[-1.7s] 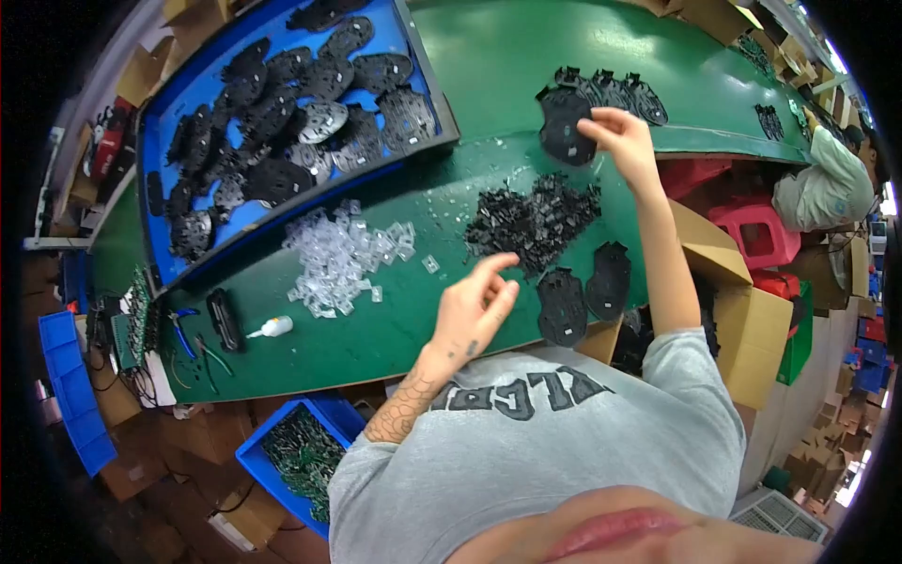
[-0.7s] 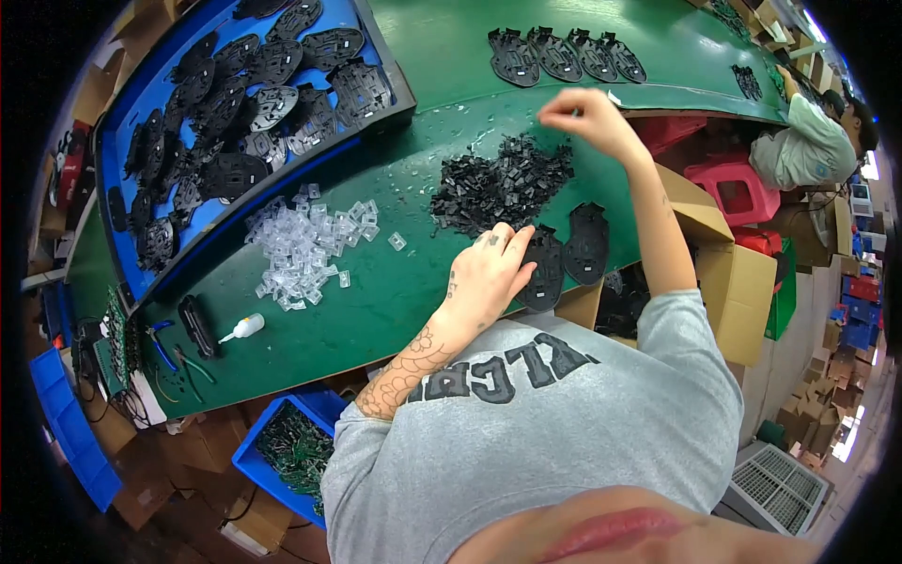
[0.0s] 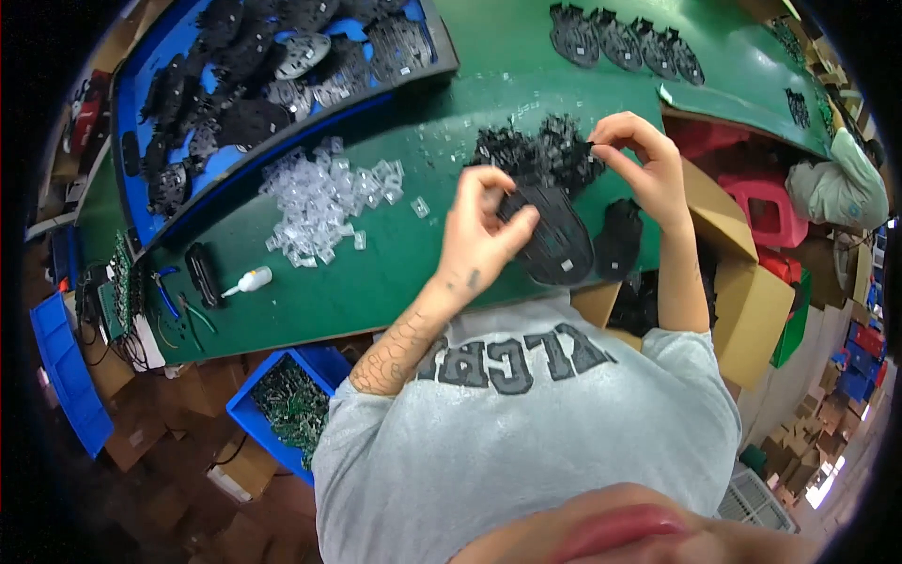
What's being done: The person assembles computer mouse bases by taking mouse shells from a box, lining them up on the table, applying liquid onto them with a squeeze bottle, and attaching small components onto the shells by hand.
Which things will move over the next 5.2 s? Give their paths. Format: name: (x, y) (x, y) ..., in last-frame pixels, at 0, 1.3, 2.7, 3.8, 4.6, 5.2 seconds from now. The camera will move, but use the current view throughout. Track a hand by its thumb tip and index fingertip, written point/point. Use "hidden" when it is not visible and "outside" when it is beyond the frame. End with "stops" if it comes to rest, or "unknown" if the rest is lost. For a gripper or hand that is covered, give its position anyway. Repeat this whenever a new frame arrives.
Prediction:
black mouse base shell: (550, 233) (514, 211) (504, 192) (567, 31) (592, 36) (592, 36)
black mouse base shell: (617, 240) (617, 240) (617, 240) (617, 240) (576, 259) (513, 170)
left hand: (530, 215)/(511, 190) (502, 187)/(490, 147) (500, 192)/(476, 145) (568, 282)/(595, 263) (545, 240)/(571, 216) (473, 156)/(452, 116)
right hand: (598, 153)/(602, 147) (532, 201)/(540, 189) (539, 187)/(540, 171) (579, 32)/(595, 31) (608, 83)/(599, 75) (588, 117)/(588, 110)

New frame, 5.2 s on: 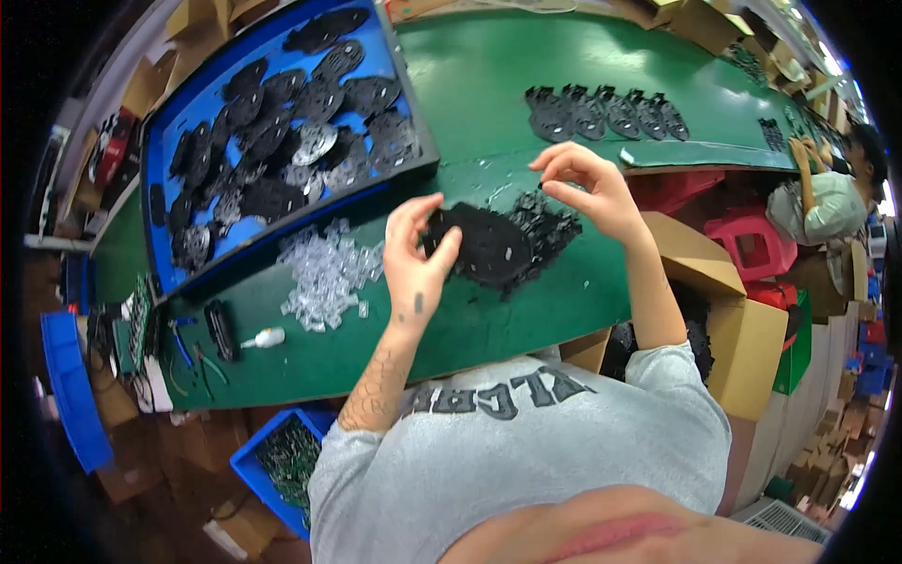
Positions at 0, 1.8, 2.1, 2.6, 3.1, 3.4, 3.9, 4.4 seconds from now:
black mouse base shell: (482, 243) (543, 111) (536, 103) (544, 106) stops
right hand: (549, 189)/(549, 182) (553, 112)/(569, 115) (546, 102)/(562, 97) (637, 122)/(658, 112) (673, 175)/(681, 189) (662, 175)/(670, 184) (653, 170)/(667, 178) (651, 163)/(665, 172)

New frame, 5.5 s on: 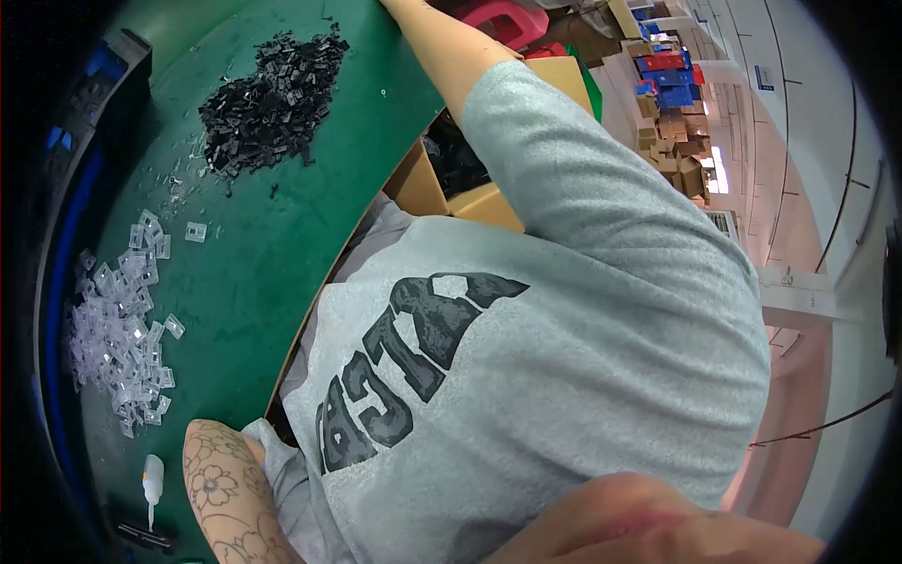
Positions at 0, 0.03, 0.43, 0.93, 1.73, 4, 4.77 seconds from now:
right hand: outside outside outside/(388, 1) outside outside (392, 173)/(395, 137) (425, 159)/(410, 158)

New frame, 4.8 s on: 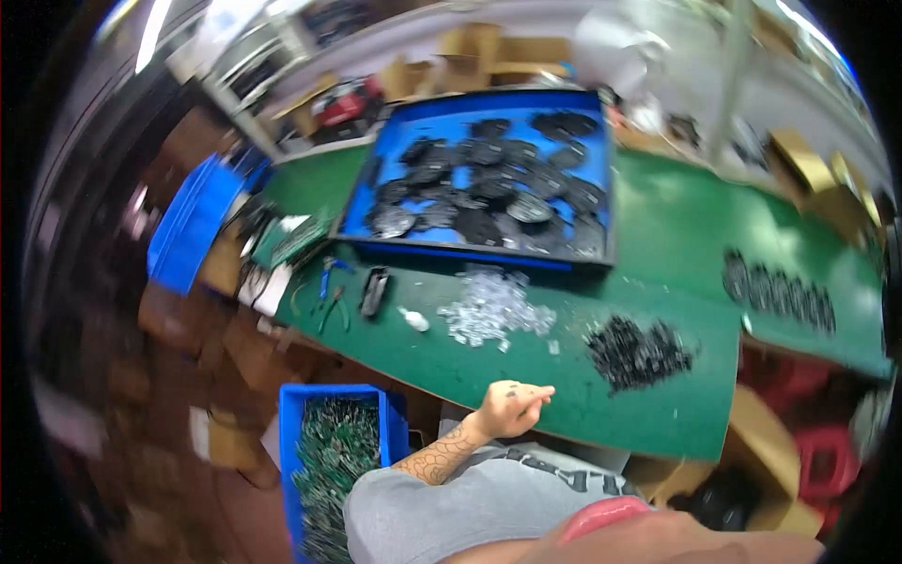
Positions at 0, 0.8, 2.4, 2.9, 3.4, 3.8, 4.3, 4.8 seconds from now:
bunch of black mouse shells: hidden hidden hidden (664, 494) (682, 492) (685, 523) (498, 503) (492, 516)
left hand: (533, 400)/(545, 391) (478, 404)/(476, 393) outside unknown
right hand: (675, 496)/(672, 486) (689, 430)/(673, 420) (646, 511)/(649, 481) (664, 506)/(675, 480) (686, 503)/(707, 483) (683, 540)/(719, 517) (525, 527)/(521, 497) (568, 509)/(604, 487)

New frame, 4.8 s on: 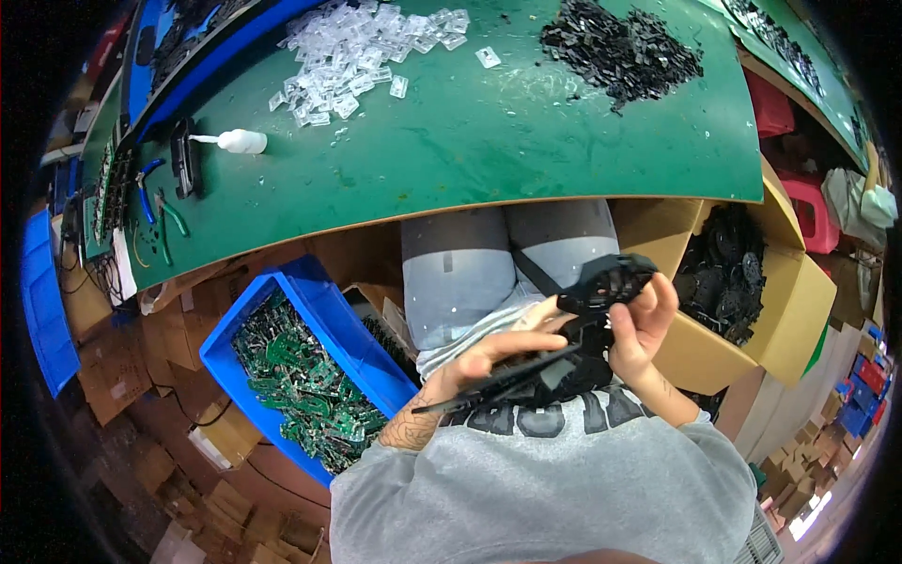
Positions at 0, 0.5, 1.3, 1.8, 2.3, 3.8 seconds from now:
bunch of black mouse shells: (524, 378) (512, 400) (532, 372) (537, 389) (536, 388) (517, 389)
black mouse base shell: (606, 285) (525, 190) (400, 163) stops
black mouse base shell: hidden hidden hidden (592, 331) (624, 288) (470, 155)
left hand: (469, 363)/(568, 344) (453, 402)/(574, 388) (505, 347)/(566, 332) (467, 392)/(570, 371) (477, 402)/(574, 374) (471, 400)/(565, 370)
right hand: (611, 314)/(652, 268) (559, 206)/(552, 163) (585, 348)/(578, 312) (603, 330)/(601, 310) (685, 267)/(661, 250) (451, 219)/(436, 166)

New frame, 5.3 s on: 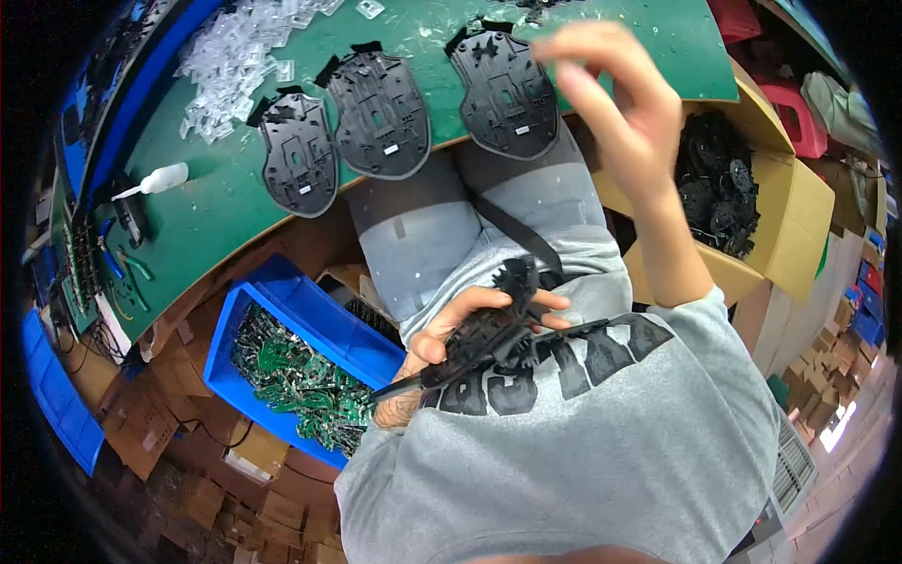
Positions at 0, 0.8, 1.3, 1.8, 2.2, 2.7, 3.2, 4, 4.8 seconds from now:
bunch of black mouse shells: (479, 343) (486, 318) (489, 313) (469, 354) (499, 328) (500, 326) (485, 335) (462, 342) (424, 380)
black mouse base shell: hidden (604, 89) (556, 78) stops
black mouse base shell: hidden hidden hidden (572, 296) (650, 90) (630, 73) stops
black mouse base shell: hidden hidden hidden hidden hidden hidden (737, 115) (685, 71) (685, 71)
black mouse base shell: hidden hidden hidden hidden hidden hidden hidden (487, 318) (728, 73)
left hand: (431, 353)/(501, 300) (433, 335)/(503, 262) (431, 326)/(513, 250) (481, 326)/(537, 253) (479, 322)/(556, 271) (489, 287)/(560, 254) (487, 296)/(562, 268) (493, 288)/(525, 259) (431, 313)/(495, 334)
right hand: (556, 94)/(549, 68) (623, 108)/(636, 66) (583, 134)/(595, 67) (621, 255)/(611, 245) (690, 84)/(678, 74) (606, 245)/(586, 211) (748, 115)/(751, 86) (512, 320)/(482, 292) (736, 89)/(760, 99)

